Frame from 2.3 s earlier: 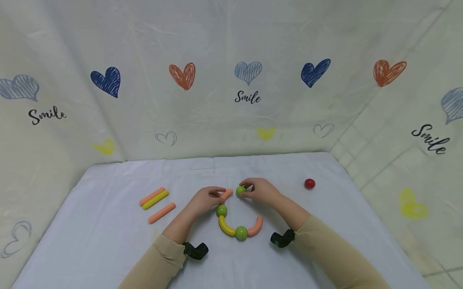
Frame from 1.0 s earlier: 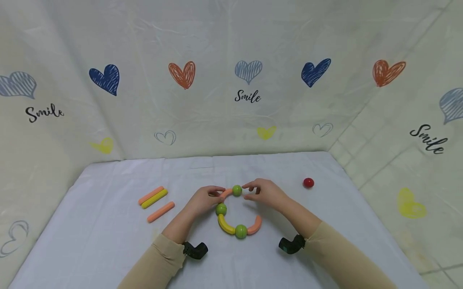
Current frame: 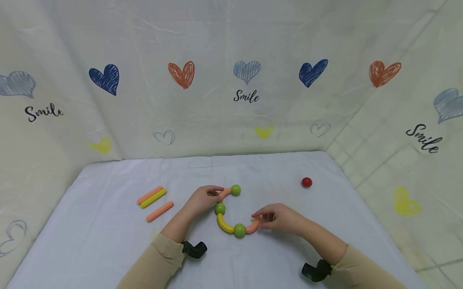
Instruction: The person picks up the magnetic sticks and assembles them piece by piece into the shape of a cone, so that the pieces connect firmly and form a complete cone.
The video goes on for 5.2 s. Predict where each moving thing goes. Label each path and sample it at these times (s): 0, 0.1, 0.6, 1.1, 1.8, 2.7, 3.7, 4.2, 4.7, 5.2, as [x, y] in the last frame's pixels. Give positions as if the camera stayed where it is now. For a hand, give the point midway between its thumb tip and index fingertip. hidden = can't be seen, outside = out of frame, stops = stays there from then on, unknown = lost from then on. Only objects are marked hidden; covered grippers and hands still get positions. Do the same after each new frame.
green magnetic ball: [239, 230] [240, 230] [241, 229] [244, 225] [245, 222] [246, 221] [248, 214] stops
curved pink magnetic stick: [255, 226] [254, 226] [254, 223] [252, 216] [250, 209] [248, 206] [243, 201] stops
curved yellow magnetic stick: [223, 225] [223, 225] [225, 225] [227, 225] [230, 224] [230, 223] [234, 223] stops
left hand: [230, 195] [230, 195] [230, 196] [230, 197] [232, 198] [232, 198] [227, 201] [223, 196] [206, 195] [178, 196]
right hand: [262, 224] [260, 226] [260, 225] [258, 217] [255, 211] [255, 204] [245, 198] stops

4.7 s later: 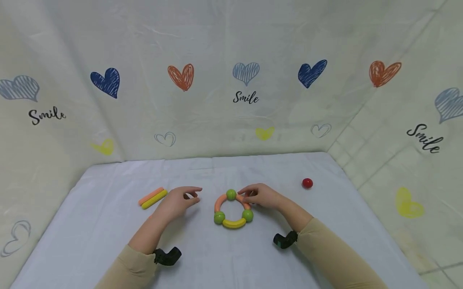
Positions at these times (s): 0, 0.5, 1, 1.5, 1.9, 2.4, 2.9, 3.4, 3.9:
straight pink magnetic stick: [162, 211] [162, 211] [162, 211] [166, 208] [169, 205] [182, 195] [207, 186] [225, 180] [232, 181]
left hand: [206, 196] [178, 197] [178, 204] [175, 207] [181, 201] [192, 191] [215, 181] [232, 176] [238, 178]

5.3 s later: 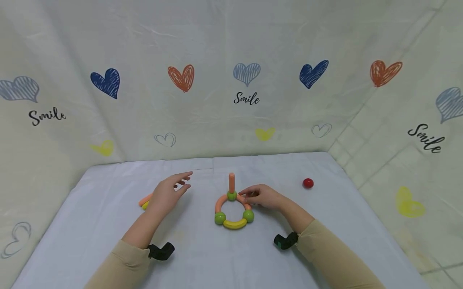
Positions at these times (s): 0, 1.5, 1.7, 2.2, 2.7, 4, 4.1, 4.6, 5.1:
straight yellow magnetic stick: [146, 206] [163, 199] [162, 199] [167, 199] [181, 196] [219, 201] [220, 202] stops
left hand: [197, 180] [168, 200] [169, 200] [173, 199] [188, 194] [226, 196] [227, 198] [229, 198] [221, 203]

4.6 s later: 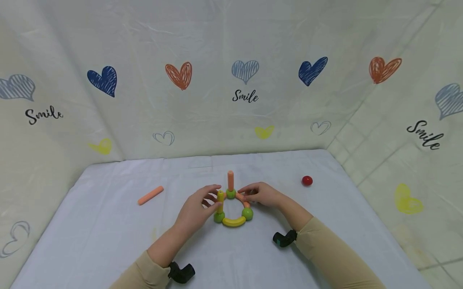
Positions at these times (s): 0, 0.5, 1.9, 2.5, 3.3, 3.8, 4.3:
green magnetic ball: [219, 217] [219, 217] [214, 209] [210, 194] stops
green magnetic ball: [247, 214] [247, 214] [242, 217] [223, 217] [218, 215] stops
curved pink magnetic stick: [243, 200] [243, 200] [243, 202] [235, 209] stops
curved yellow magnetic stick: [234, 222] [234, 222] [225, 221] [209, 208] [206, 206] stops
straight yellow magnetic stick: [221, 201] [220, 202] [217, 196] [213, 183] stops
left hand: [228, 196] [220, 201] [216, 210] [212, 195] [205, 187] [179, 191] [165, 187]
right hand: [246, 197] [247, 197] [247, 202] [242, 208] stops

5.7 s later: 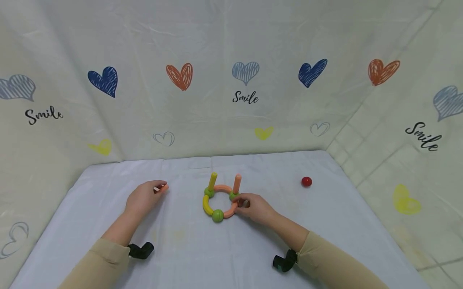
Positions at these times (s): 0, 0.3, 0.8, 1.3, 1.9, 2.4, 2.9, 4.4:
straight pink magnetic stick: [162, 190] [170, 191] [193, 196] [214, 200] [218, 202] stops
left hand: [172, 187] [180, 186] [202, 190] [221, 194] [226, 198] [223, 195] [212, 202] [213, 204]
right hand: [239, 208] [239, 207] [239, 208] [238, 207] [238, 207] [239, 207] [239, 207] [268, 191]

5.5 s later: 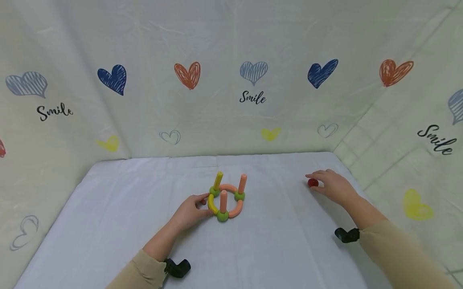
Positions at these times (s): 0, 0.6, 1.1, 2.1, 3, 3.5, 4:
red magnetic ball: [313, 183] [312, 181] [301, 177] [250, 169] [246, 172] stops
right hand: [316, 185] [317, 185] [305, 179] [256, 171] [251, 172] stops

